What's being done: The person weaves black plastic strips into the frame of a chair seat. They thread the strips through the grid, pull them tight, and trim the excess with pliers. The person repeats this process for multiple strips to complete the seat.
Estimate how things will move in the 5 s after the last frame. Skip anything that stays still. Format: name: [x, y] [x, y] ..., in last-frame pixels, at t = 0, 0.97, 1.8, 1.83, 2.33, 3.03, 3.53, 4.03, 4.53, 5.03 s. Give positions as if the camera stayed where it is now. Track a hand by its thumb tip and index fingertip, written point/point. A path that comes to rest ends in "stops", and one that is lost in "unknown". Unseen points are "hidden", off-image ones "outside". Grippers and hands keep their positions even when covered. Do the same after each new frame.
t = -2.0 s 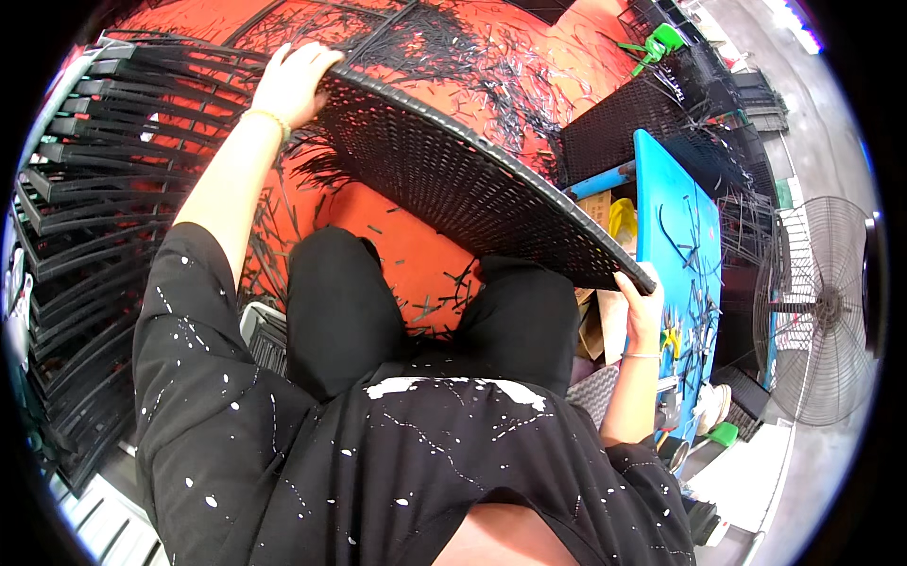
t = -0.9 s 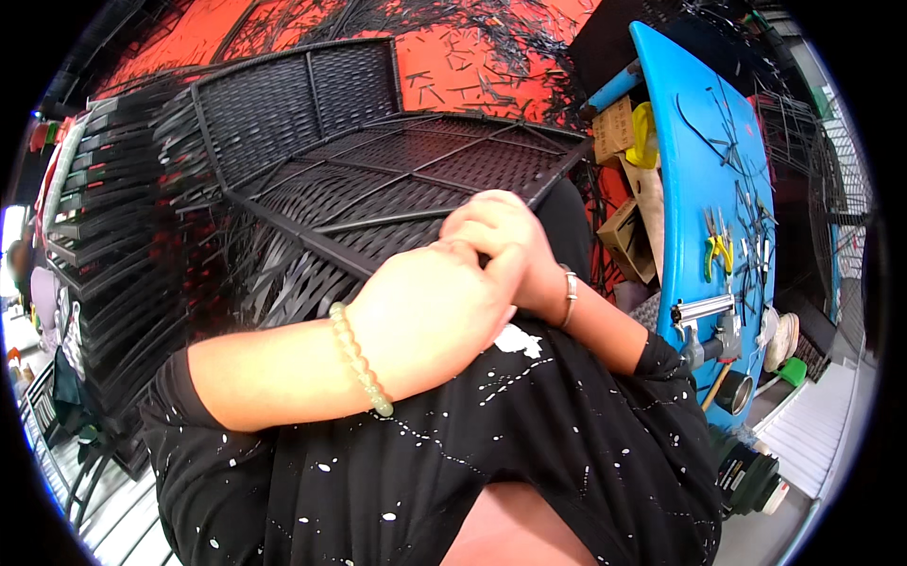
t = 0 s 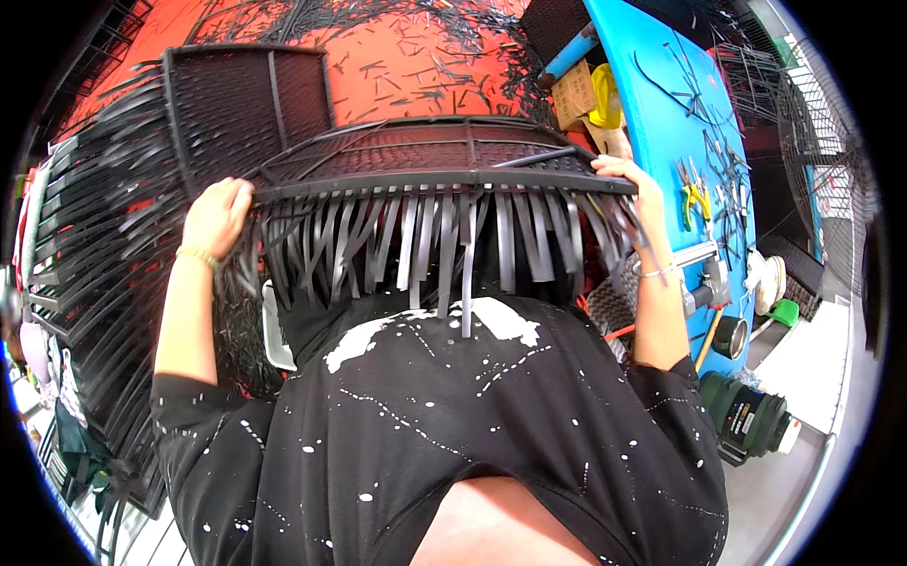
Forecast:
black woven chair frame: [361, 156] [310, 181] [334, 170] [335, 170] [321, 183] [317, 178] [352, 172] [359, 174] [341, 163] [334, 165]
left hand: [247, 191]/[246, 190] [172, 223]/[170, 227] [453, 171]/[441, 167] [453, 171]/[442, 166] [461, 169]/[442, 170] [467, 185]/[451, 180] stops
right hand: [608, 188]/[604, 174] [493, 191]/[482, 162] [493, 194]/[487, 173] [492, 194]/[487, 174] [501, 161]/[494, 176] [514, 187]/[511, 207] [507, 216]/[511, 205] [495, 220]/[500, 210] [501, 179]/[491, 191] [501, 205]/[500, 224]

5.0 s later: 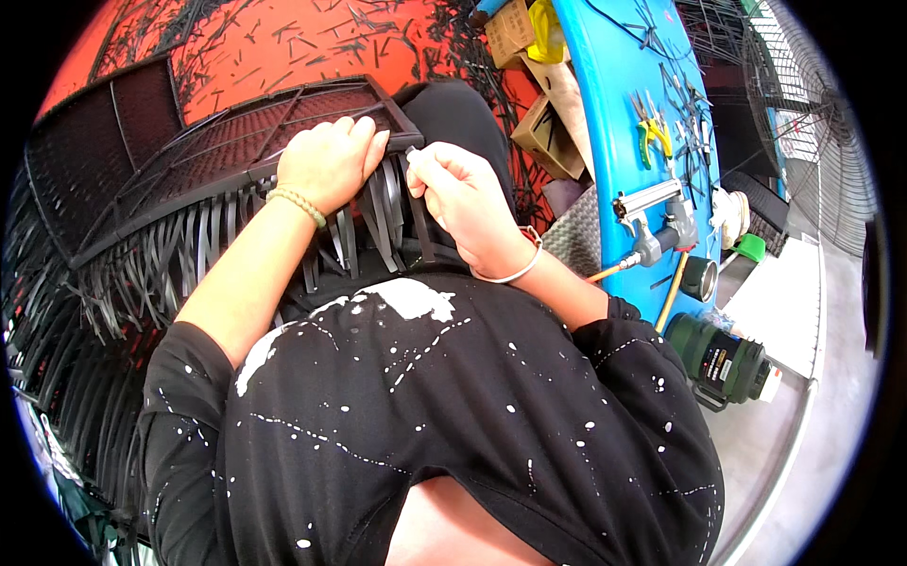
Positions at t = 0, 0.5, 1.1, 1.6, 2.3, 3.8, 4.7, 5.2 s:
black woven chair frame: [227, 153] [220, 154] [207, 175] [238, 178] [247, 187] [259, 182] [262, 172] [263, 171]
left hand: [379, 137]/[357, 139] [380, 137]/[358, 139] [377, 125]/[348, 134] [411, 134]/[375, 144] [403, 142]/[404, 126] [390, 132]/[390, 126] stops
right hand: [415, 162]/[416, 185] [408, 174]/[412, 201] [441, 221]/[435, 160] [471, 177]/[452, 172] [456, 174]/[442, 185] [441, 177]/[426, 185] [437, 168]/[427, 182] [444, 181]/[435, 182]

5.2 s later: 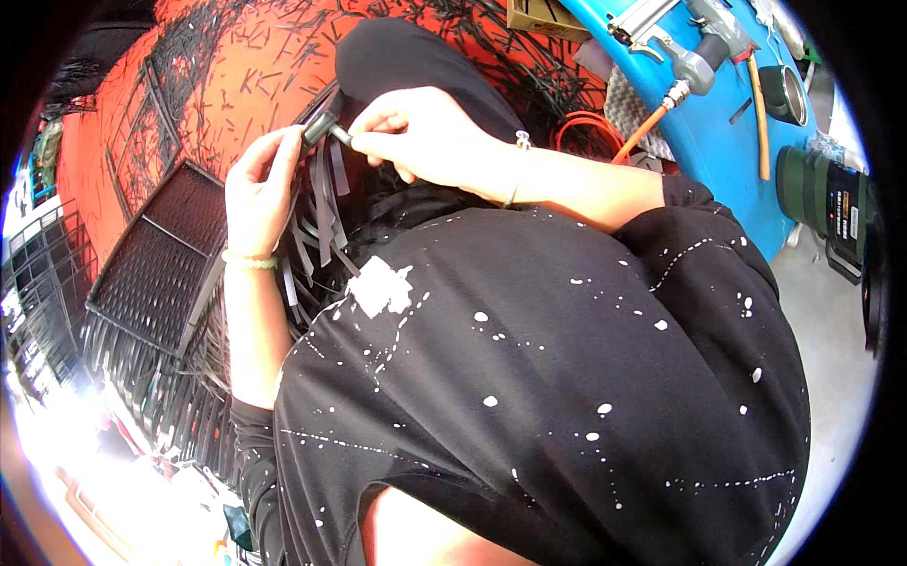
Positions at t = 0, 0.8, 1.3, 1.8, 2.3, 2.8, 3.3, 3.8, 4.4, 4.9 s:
black woven chair frame: [222, 241] [220, 245] [215, 249] [206, 256] [201, 256] [211, 248] stops
left hand: [295, 137]/[302, 127] [295, 139]/[301, 130] [312, 124]/[310, 112] [265, 103]/[270, 89] [288, 105]/[300, 86] [310, 112]/[308, 86] [291, 125]/[300, 104] [302, 128]/[304, 106] [308, 128]/[308, 114] [310, 130]/[312, 121]
right hand: [354, 143]/[358, 146] [356, 133]/[359, 120] [351, 147]/[329, 102] [353, 146]/[327, 110] [351, 143]/[329, 109] [347, 140]/[331, 110] [345, 141]/[334, 114] stops

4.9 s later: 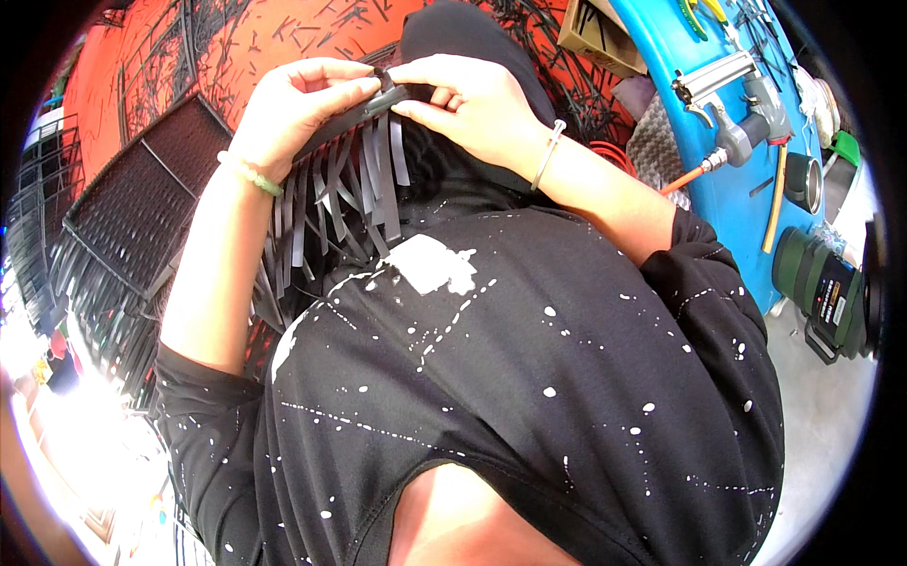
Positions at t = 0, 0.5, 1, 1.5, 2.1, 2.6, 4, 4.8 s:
black woven chair frame: [215, 184] [223, 187] [225, 189] [216, 189] [214, 203] [223, 192] stops
right hand: [403, 112]/[398, 83] [404, 112]/[390, 68] [403, 113]/[392, 77] [404, 118]/[387, 94] [389, 128]/[389, 117] [440, 74]/[440, 64] [390, 113]/[398, 77] [387, 115]/[400, 83]

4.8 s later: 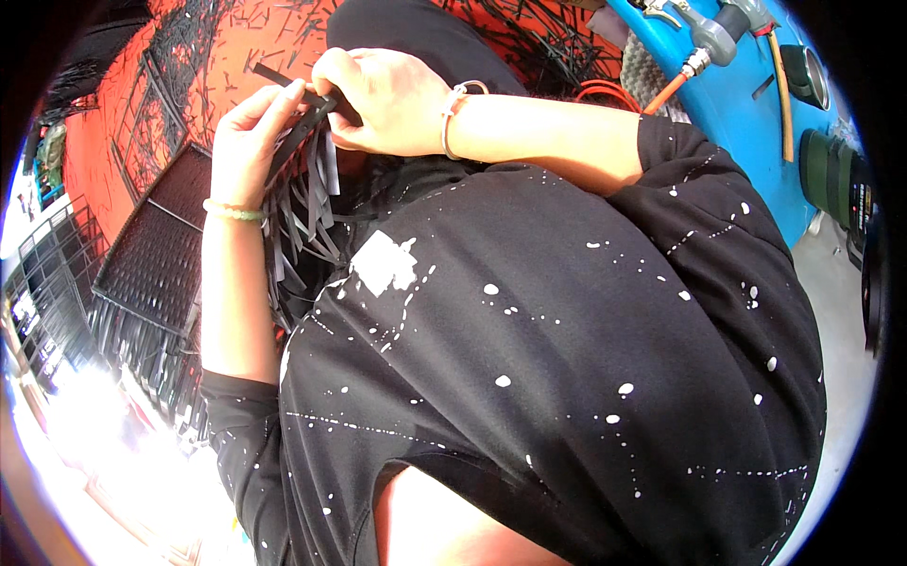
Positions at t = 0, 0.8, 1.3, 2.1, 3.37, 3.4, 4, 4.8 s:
black woven chair frame: [206, 226] [210, 222] [179, 172] [151, 152] [137, 188] [136, 189] [151, 190] [155, 187]
left hand: [297, 90]/[305, 92] [298, 152]/[287, 129] [208, 121]/[193, 105] [101, 161]/[79, 160] [250, 68]/[207, 61] [252, 69]/[210, 62] [262, 81]/[228, 70] [275, 80]/[249, 65]
right hand: [334, 115]/[331, 83] [330, 124]/[326, 97] [227, 102]/[234, 66] [178, 15]/[181, 25] [173, 35]/[177, 47] [174, 36]/[179, 47] [189, 41]/[202, 49] [218, 24]/[227, 37]

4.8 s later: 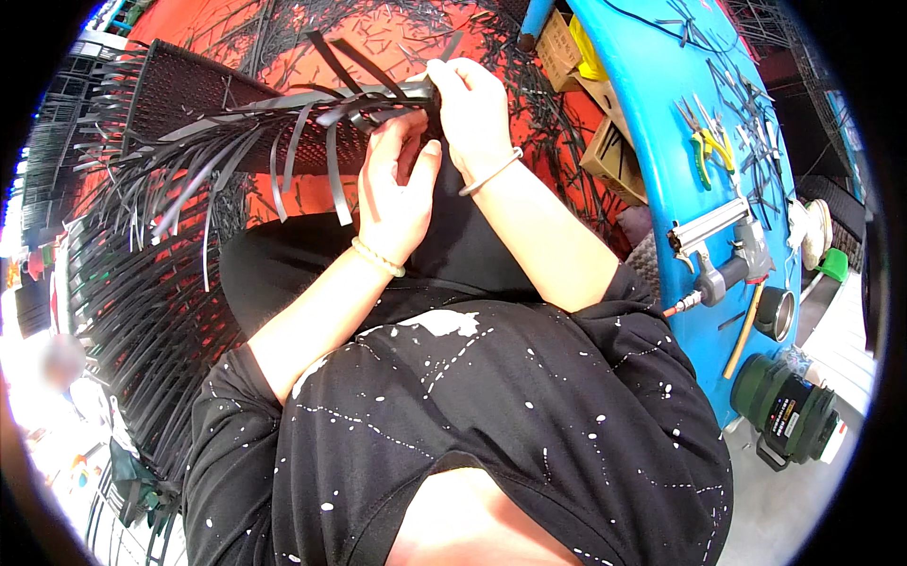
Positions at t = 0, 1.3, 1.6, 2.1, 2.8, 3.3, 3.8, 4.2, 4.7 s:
black woven chair frame: [281, 127] [292, 126] [289, 131] [265, 184] [287, 199] [286, 205] [291, 213] stops
left hand: [433, 147]/[422, 118] [109, 126]/[135, 104] [293, 116]/[309, 108] [321, 207]/[317, 180] [382, 197]/[359, 193] [405, 201]/[386, 193] [419, 205]/[398, 197] [424, 205]/[406, 193] [419, 208]/[400, 204]
right hand: [426, 65]/[421, 80] [438, 71]/[428, 85] [432, 91]/[430, 98] [429, 131]/[427, 138] [461, 156]/[469, 159] [445, 235]/[446, 218] [450, 219]/[449, 224] [456, 237]/[454, 244] [453, 237]/[446, 256]

